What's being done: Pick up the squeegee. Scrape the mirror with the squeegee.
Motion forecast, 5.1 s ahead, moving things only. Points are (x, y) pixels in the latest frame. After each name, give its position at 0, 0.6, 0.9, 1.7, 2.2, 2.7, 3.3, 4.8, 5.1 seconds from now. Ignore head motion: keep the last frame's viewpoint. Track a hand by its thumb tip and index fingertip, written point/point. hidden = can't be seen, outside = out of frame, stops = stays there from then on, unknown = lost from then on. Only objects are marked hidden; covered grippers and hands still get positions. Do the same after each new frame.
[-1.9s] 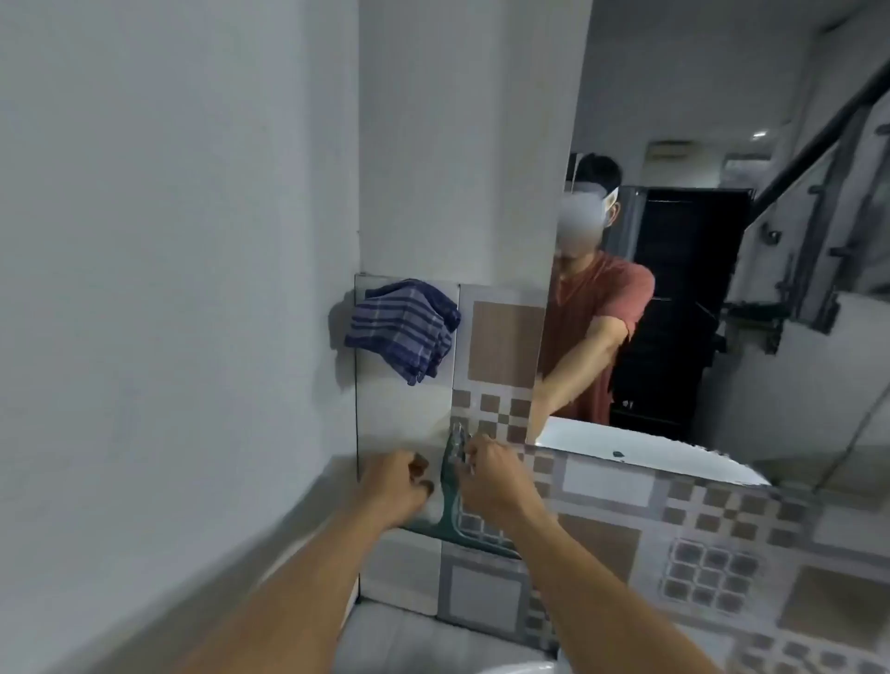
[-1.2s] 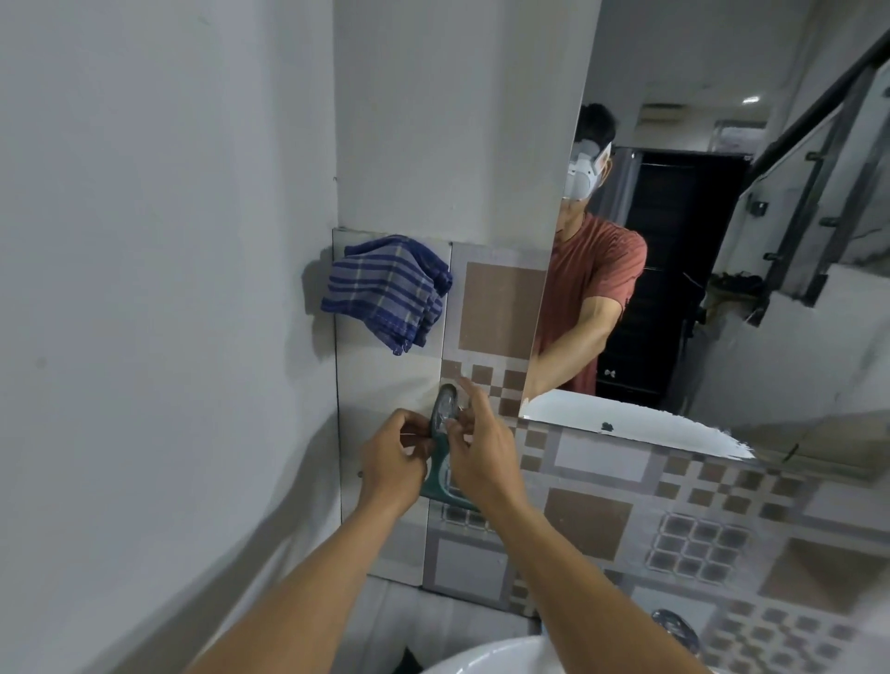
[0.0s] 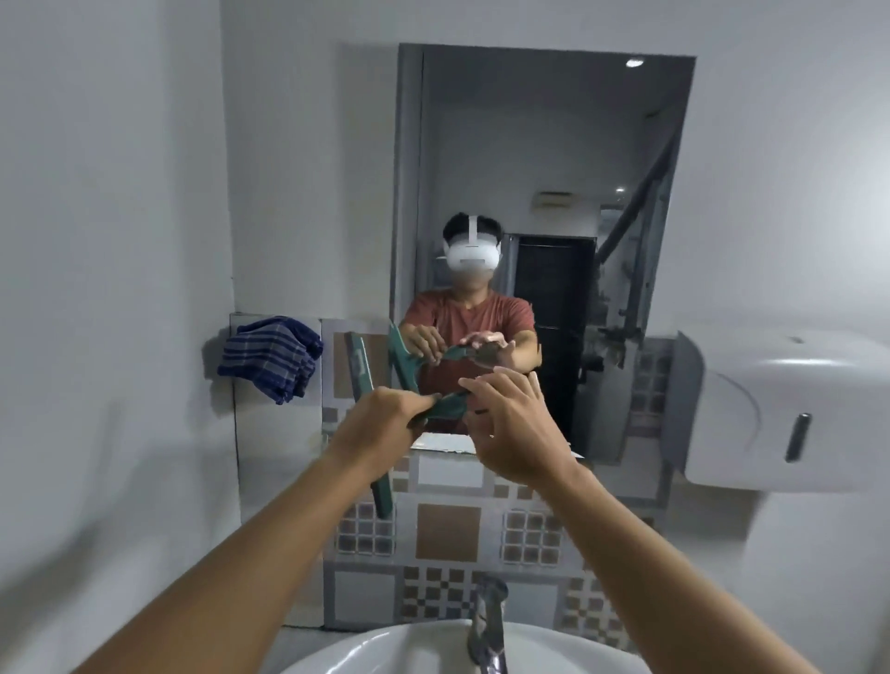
teal squeegee: (396, 414) (435, 220) (437, 166) (425, 145) (473, 128) (537, 122) (591, 122) (617, 176) (606, 198)
left hand: (420, 411)/(441, 394) (458, 326)/(455, 318) (458, 317)/(457, 297) (461, 309)/(463, 257) (464, 309)/(463, 257) (461, 316)/(459, 262) (462, 318)/(461, 263) (456, 318)/(457, 264) (434, 362)/(440, 305)
right hand: (471, 408)/(464, 378) (494, 255)/(491, 219) (493, 196)/(489, 164) (476, 151)/(463, 127) (527, 142)/(514, 111) (590, 153)/(583, 110) (664, 157)/(644, 114) (612, 243)/(625, 194) (587, 260)/(610, 214)

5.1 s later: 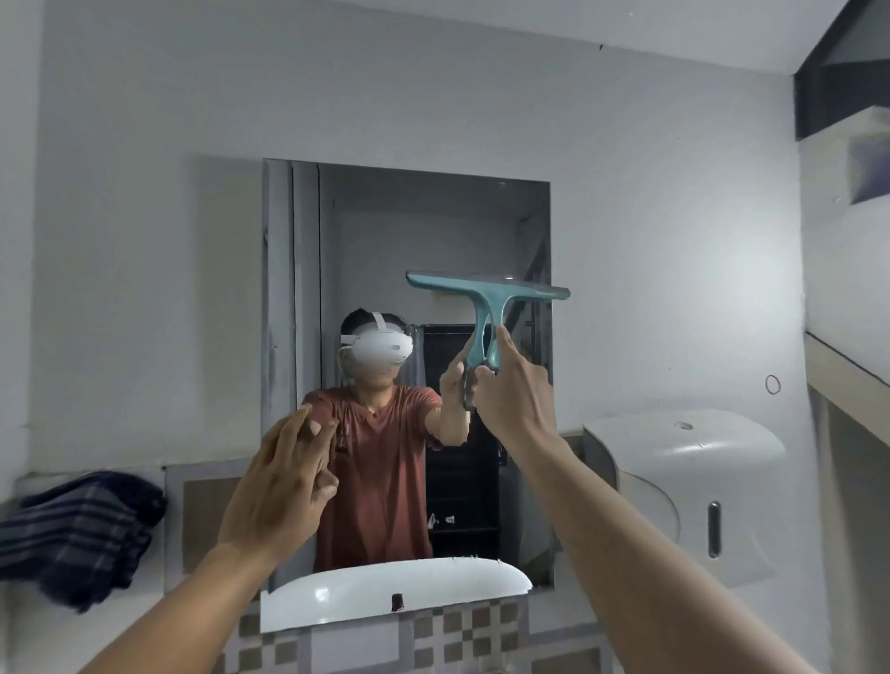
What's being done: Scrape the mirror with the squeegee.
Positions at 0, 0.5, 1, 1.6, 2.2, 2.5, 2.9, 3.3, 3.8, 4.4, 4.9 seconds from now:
teal squeegee: (495, 303) (459, 340) (408, 346) (351, 344) (389, 352) (415, 356) (449, 350) (502, 358) (507, 387) (487, 422) (422, 453)
left hand: (325, 500)/(329, 427) (313, 514)/(321, 439) (309, 530)/(312, 445) (310, 527)/(315, 444) (312, 524)/(317, 446) (312, 521)/(319, 447) (341, 407)/(336, 363) (354, 400)/(355, 339) (348, 394)/(354, 340) (324, 375)/(339, 334) (323, 365)/(337, 323)
right hand: (486, 365)/(502, 317) (408, 385)/(455, 354) (342, 394)/(391, 368) (336, 416)/(357, 371) (440, 395)/(424, 359) (480, 392)/(453, 354) (513, 385)/(489, 346) (554, 410)/(533, 364) (521, 461)/(529, 408) (463, 483)/(495, 438) (368, 511)/(406, 467)

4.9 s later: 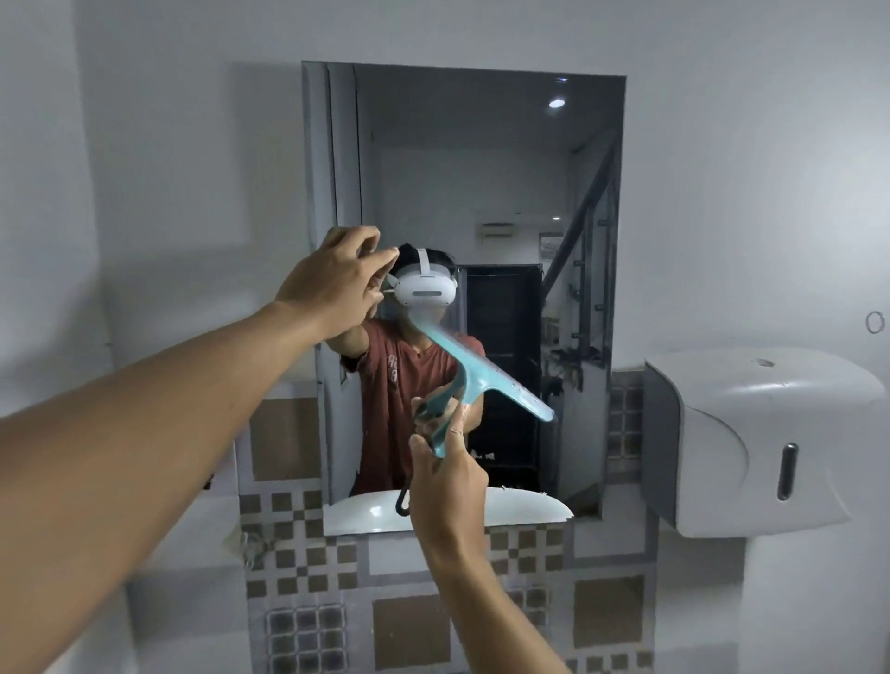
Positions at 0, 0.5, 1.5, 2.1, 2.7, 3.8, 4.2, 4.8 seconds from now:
teal squeegee: (474, 382) (412, 401) (459, 417) (529, 416) (560, 452) (529, 492) (496, 507) (413, 530)
left hand: (373, 292)/(386, 248) (367, 295)/(386, 249) (383, 381)/(390, 320) (378, 391)/(388, 326) (374, 388)/(386, 324) (369, 375)/(381, 316) (369, 373)/(380, 316) (363, 368)/(374, 315)
right hand: (421, 435)/(458, 395) (365, 469)/(413, 420) (540, 474)/(496, 421) (597, 495)/(564, 430) (574, 533)/(582, 469) (489, 556)/(531, 512) (435, 554)/(484, 518) (346, 604)/(398, 548)

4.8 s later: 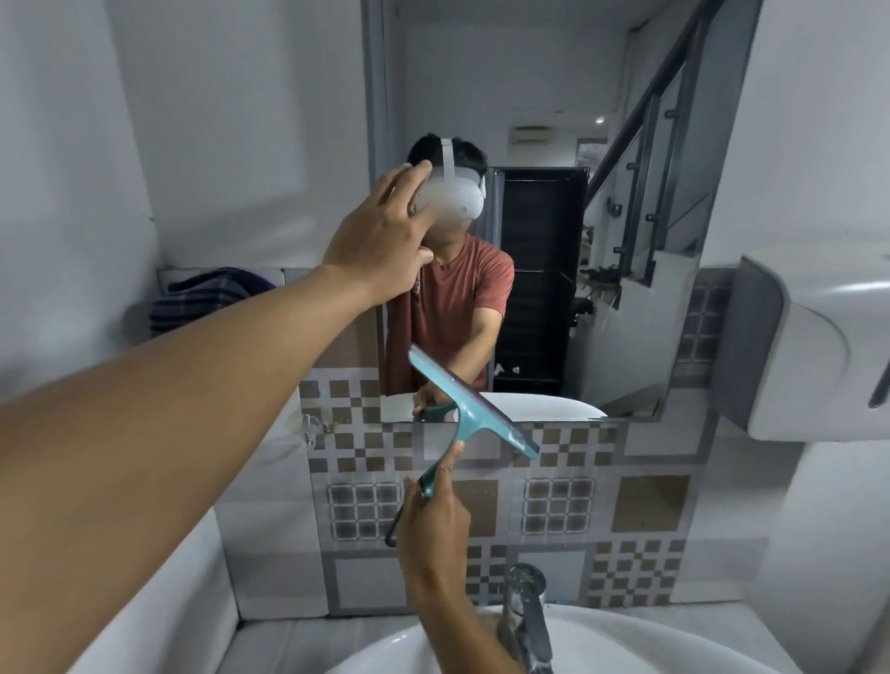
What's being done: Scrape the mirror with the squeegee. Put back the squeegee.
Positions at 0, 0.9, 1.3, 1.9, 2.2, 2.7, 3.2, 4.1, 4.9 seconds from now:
teal squeegee: (470, 420) (440, 461) (466, 501) (449, 586) (411, 610) (375, 628) (293, 574) (307, 522) (289, 500)
left hand: (423, 252)/(435, 190) (432, 293)/(436, 231) (437, 378)/(446, 331) (498, 522)/(506, 503) (466, 523)/(461, 485) (368, 511)/(364, 452) (291, 486)/(286, 401) (308, 482)/(304, 420) (251, 424)/(255, 403)
right hand: (407, 480)/(456, 435) (431, 531)/(452, 467) (476, 547)/(478, 531) (526, 529)/(534, 484) (493, 502)/(503, 446) (388, 460)/(377, 410) (310, 465)/(296, 393) (334, 474)/(316, 417) (304, 394)/(295, 369)

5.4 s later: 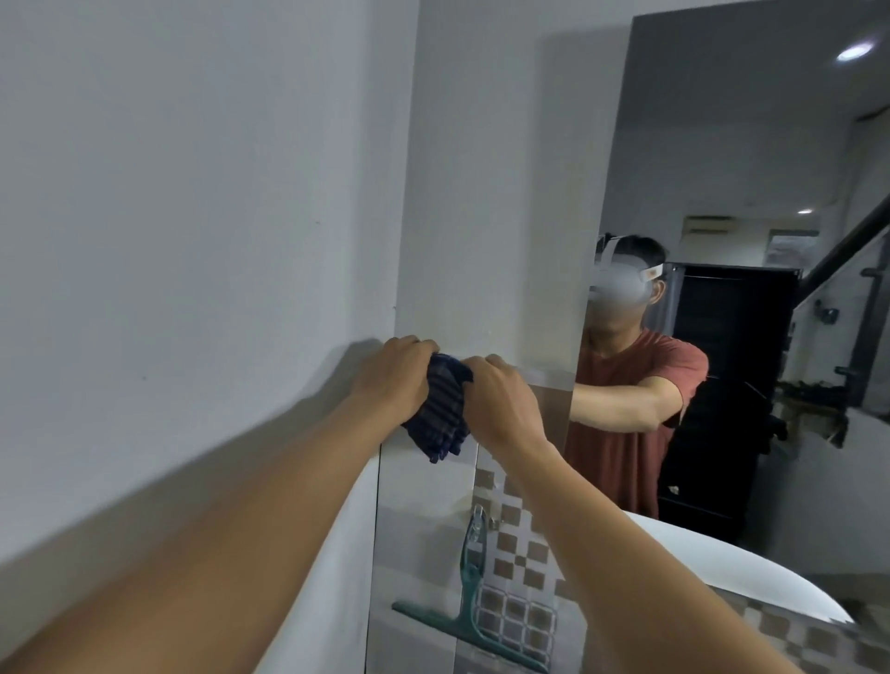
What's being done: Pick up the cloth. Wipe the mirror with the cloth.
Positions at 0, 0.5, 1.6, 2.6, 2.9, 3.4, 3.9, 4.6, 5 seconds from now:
blue plaid cloth: (438, 406) (439, 409) (686, 376) (719, 143) (689, 116) (726, 96) outside outside outside
left hand: (415, 364)/(433, 354) (413, 356)/(429, 348) (711, 263)/(714, 272) (700, 337)/(674, 246) (706, 332)/(679, 244) (730, 353)/(708, 240) (729, 359)/(708, 244) (723, 361)/(701, 249) (690, 381)/(667, 296)
right hand: (475, 381)/(465, 379) (475, 378)/(471, 379) (742, 325)/(753, 312) (710, 130)/(771, 64) (663, 107)/(684, 54) (702, 90)/(722, 21) outside outside outside

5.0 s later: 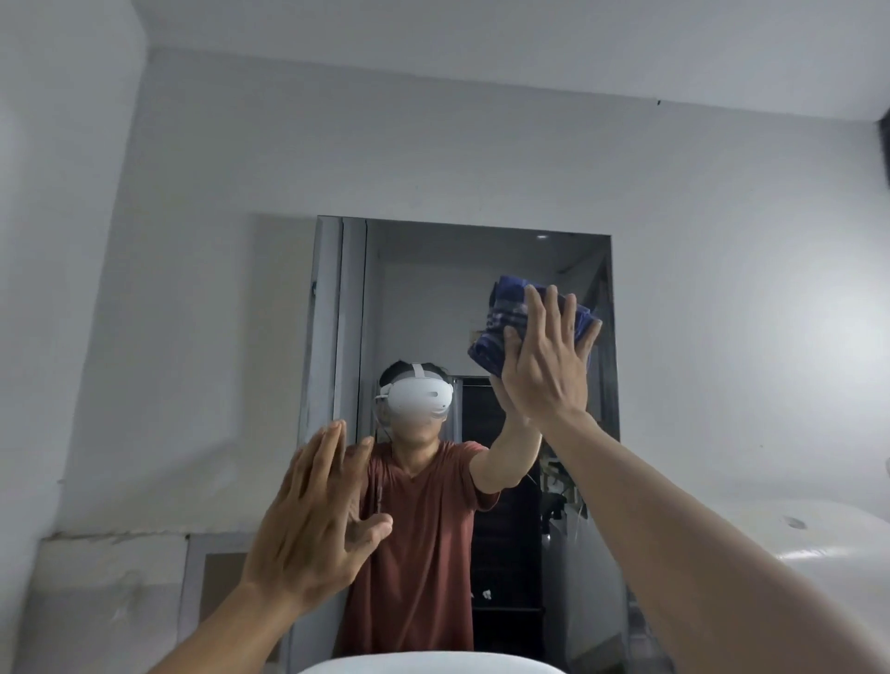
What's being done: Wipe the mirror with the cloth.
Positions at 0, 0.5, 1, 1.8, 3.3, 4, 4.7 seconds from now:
blue plaid cloth: (526, 329) (419, 329) (354, 389) (497, 390) (403, 426) (394, 479) (541, 455)
left hand: (388, 519)/(363, 438) (376, 543)/(352, 456) (374, 559)/(351, 470) (393, 542)/(377, 466) (360, 643)/(349, 535) (361, 628)/(346, 535) (400, 464)/(398, 386)
right hand: (515, 327)/(534, 289) (395, 330)/(410, 286) (334, 403)/(322, 355) (482, 396)/(485, 348) (378, 431)/(380, 382) (371, 509)/(362, 451) (524, 458)/(530, 408)

